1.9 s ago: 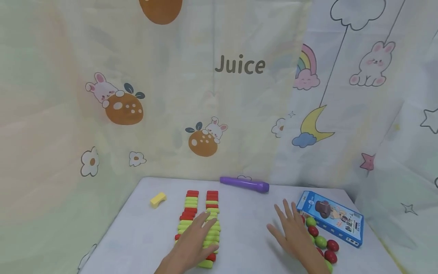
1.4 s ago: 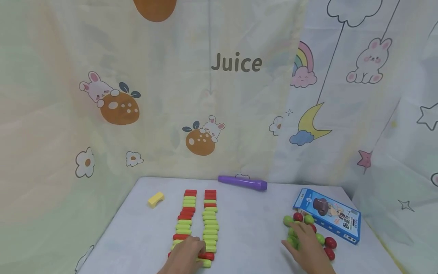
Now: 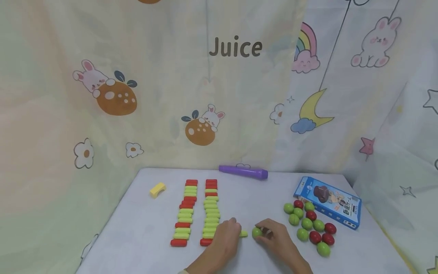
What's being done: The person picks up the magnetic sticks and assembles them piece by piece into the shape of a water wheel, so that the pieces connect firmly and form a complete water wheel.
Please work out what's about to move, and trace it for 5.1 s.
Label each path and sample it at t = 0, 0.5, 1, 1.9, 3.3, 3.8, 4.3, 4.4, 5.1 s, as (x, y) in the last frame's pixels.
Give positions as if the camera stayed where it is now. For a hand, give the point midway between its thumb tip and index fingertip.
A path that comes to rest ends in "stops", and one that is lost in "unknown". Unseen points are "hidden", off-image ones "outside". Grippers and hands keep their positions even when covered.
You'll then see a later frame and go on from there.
green magnetic stick: (242, 234) (243, 228) (241, 224) (241, 219) (248, 217) (249, 217) (249, 218) (249, 220) (255, 227)
red magnetic stick: (206, 242) (206, 242) (208, 242) (238, 232) (238, 224) (237, 223) (237, 223) (237, 222) (242, 219)
green magnetic stick: (208, 236) (208, 236) (208, 236) (208, 236) hidden (239, 235) (237, 235) (237, 234) (235, 226)
green magnetic ball: (257, 233) (253, 229) (253, 228) (250, 227) (250, 228) (248, 227) stops
left hand: (239, 239) (238, 229) (207, 245) (234, 239) unknown
right hand: (258, 235) (254, 231) (254, 231) (252, 230) (252, 232) (250, 233) (252, 227) (252, 226) (249, 235)

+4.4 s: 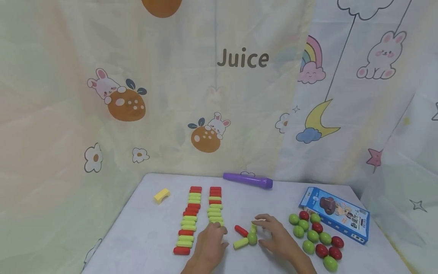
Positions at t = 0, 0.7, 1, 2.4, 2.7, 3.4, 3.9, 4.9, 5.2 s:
green magnetic stick: (253, 228) (259, 236) (258, 238) (254, 243) (253, 244) (255, 251) (251, 254) (247, 254) (245, 253)
red magnetic stick: (242, 231) (247, 227) (248, 227) (253, 233) (254, 236) (255, 236) (259, 240) (257, 242) (256, 243)
green magnetic stick: (241, 243) (239, 235) (239, 234) (243, 228) (243, 227) (245, 228) (251, 229) (253, 231) (253, 233)
green magnetic stick: (215, 241) (218, 244) (231, 245) (235, 235) (234, 233) (235, 232) (240, 228) (242, 227) (243, 227)
green magnetic stick: (214, 233) (214, 233) hidden (218, 239) (232, 246) (236, 244) (233, 240) (233, 235) (234, 234)
green magnetic stick: (215, 229) (215, 229) (215, 229) (215, 229) (215, 229) (215, 229) (220, 229) (220, 243) (234, 244)
left hand: (229, 242) (215, 246) (229, 249) (216, 243) (230, 252) (231, 250) (221, 238) (219, 245) (232, 249)
right hand: (256, 235) (253, 244) (252, 245) (248, 244) (247, 243) (250, 240) (254, 244) (254, 246) (253, 247)

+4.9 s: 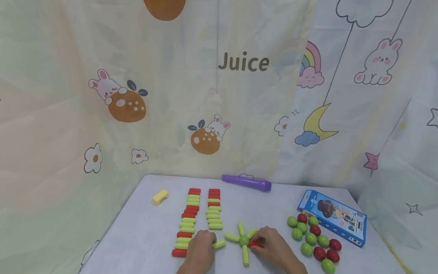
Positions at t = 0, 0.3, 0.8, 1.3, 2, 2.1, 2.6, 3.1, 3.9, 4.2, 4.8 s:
green magnetic stick: (246, 256) (243, 255) (243, 256) (243, 257) (244, 259) (244, 258) (245, 257) (244, 257) (242, 254) (239, 252) (236, 250)
green magnetic stick: (252, 233) (252, 234) (252, 234) (253, 233) (252, 233) (252, 233) (252, 232) (252, 233) (254, 235) (256, 237) (257, 241)
green magnetic stick: (232, 237) (233, 235) (234, 235) hidden hidden hidden hidden hidden (233, 232) (235, 230) (237, 228)
green magnetic stick: (219, 244) (233, 246) (235, 245) hidden hidden hidden hidden hidden (233, 242) (232, 239) (233, 236)
green magnetic ball: (328, 266) (328, 266) (328, 266) (328, 266) (326, 263) (326, 262) (291, 254) (268, 251) (267, 259) (263, 264) (260, 267)
red magnetic ball: (320, 253) (320, 253) (320, 253) (320, 253) (320, 253) (320, 253) (320, 253) (320, 253) (319, 250) (320, 251) (309, 248)
left hand: (218, 247) (230, 251) (233, 249) (246, 246) (247, 247) (247, 248) (247, 247) (247, 246) (230, 244) (231, 240) (231, 236)
right hand: (253, 248) (252, 249) (252, 249) (276, 249) (327, 266) (326, 267) (293, 258) (270, 254) (313, 248) (319, 252) (309, 252)

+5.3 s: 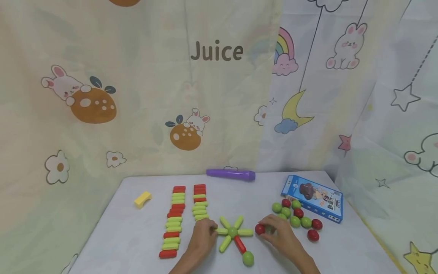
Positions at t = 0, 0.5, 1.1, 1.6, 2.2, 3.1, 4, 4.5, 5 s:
green magnetic stick: (225, 244) (225, 243) (227, 242) (227, 241) (227, 239) (227, 239) hidden hidden (229, 233)
green magnetic stick: (245, 232) (245, 232) (246, 232) (247, 233) (247, 234) (247, 236) (249, 244) (247, 246) (245, 253)
green magnetic stick: (238, 222) (239, 223) (240, 223) (241, 222) (241, 223) (243, 224) (250, 232) (251, 235) (253, 243)
green magnetic stick: (225, 222) (226, 223) (227, 223) (227, 223) (229, 221) (230, 221) (238, 223) (240, 224) (247, 229)
green magnetic stick: (222, 231) (223, 232) (223, 231) (223, 230) (223, 228) (223, 228) (229, 225) (231, 225) (238, 226)
green magnetic ball: (233, 232) (234, 232) (234, 232) (234, 232) (234, 232) (235, 232) (237, 234) (238, 234) (240, 237)
red magnetic ball: (260, 229) (258, 231) (259, 232) (259, 233) (259, 236) (260, 238) (259, 255) (258, 258) (251, 266)
green magnetic ball: hidden hidden (270, 223) (270, 224) (268, 222) (252, 216) (262, 231) (263, 235) (267, 250)
left hand: (220, 233) (220, 232) (229, 246) (228, 250) (226, 247) (226, 245) (240, 252) (239, 252) (238, 249)
right hand: (261, 233) (259, 236) (267, 226) (271, 229) (268, 223) (252, 219) (265, 229) (280, 223) (275, 224)

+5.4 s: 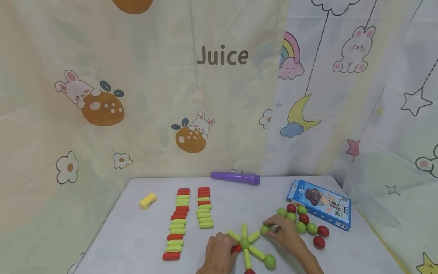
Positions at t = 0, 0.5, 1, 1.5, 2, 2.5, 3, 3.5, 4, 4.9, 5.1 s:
green magnetic stick: (233, 235) (234, 234) (235, 234) (235, 234) (237, 233) (236, 229) (236, 229) (241, 229) (243, 229) stops
green magnetic stick: (257, 253) (256, 253) (255, 255) (255, 255) (254, 256) (254, 257) (254, 256) (251, 258) (249, 260) stops
green magnetic stick: (255, 237) (255, 238) (255, 239) (255, 239) (257, 241) (257, 242) (257, 243) (258, 246) (258, 249) stops
green magnetic stick: (244, 231) (246, 231) (247, 232) (247, 232) (249, 233) (250, 233) (249, 234) (253, 236) (254, 238) stops
green magnetic ball: hidden hidden hidden hidden hidden hidden (216, 245) (218, 238) (220, 234) stops
red magnetic ball: (250, 272) (245, 272) (243, 271) (242, 271) (240, 269) hidden hidden hidden hidden hidden hidden
green magnetic ball: (270, 262) (268, 265) (267, 267) (266, 267) (265, 267) (264, 267) (264, 267) (257, 270) hidden hidden hidden
green magnetic ball: (266, 230) (265, 232) (266, 236) (267, 235) (268, 238) (269, 239) (269, 241) (272, 249) (271, 254) stops
green magnetic ball: (300, 228) (300, 228) (300, 228) (300, 228) (300, 228) (300, 228) (299, 228) (291, 229) (266, 230) (266, 234) (266, 233)
right hand: (265, 231) (266, 233) (264, 239) (261, 240) (261, 243) (262, 243) (294, 226) (289, 232) (267, 230) (261, 239) (260, 240)

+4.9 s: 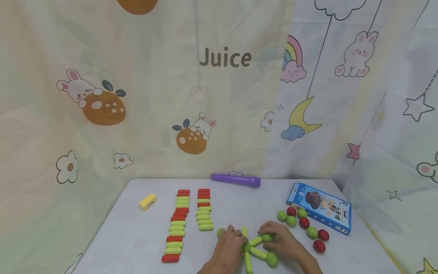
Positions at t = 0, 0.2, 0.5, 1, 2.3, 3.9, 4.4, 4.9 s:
green magnetic stick: (244, 232) (245, 232) (245, 232) (247, 234) (253, 237) stops
green magnetic stick: (248, 263) (247, 262) (247, 262) (247, 263) hidden (242, 253) (242, 258) (244, 258)
green magnetic ball: (221, 234) (221, 234) (221, 234) (224, 231) (232, 225) stops
green magnetic ball: (272, 260) (272, 260) (272, 260) (272, 264) (267, 270) stops
green magnetic ball: (267, 237) (266, 236) (266, 237) (268, 238) (273, 249) (273, 249) (269, 249) hidden
green magnetic ball: (292, 221) (292, 221) (292, 221) (292, 221) (287, 228) (260, 226) stops
left hand: (247, 251) (247, 251) (247, 252) (247, 252) (251, 254) (245, 258) (244, 270) unknown
right hand: (261, 242) (260, 243) (259, 244) (262, 244) (285, 232) (257, 232) (258, 256) (253, 256)

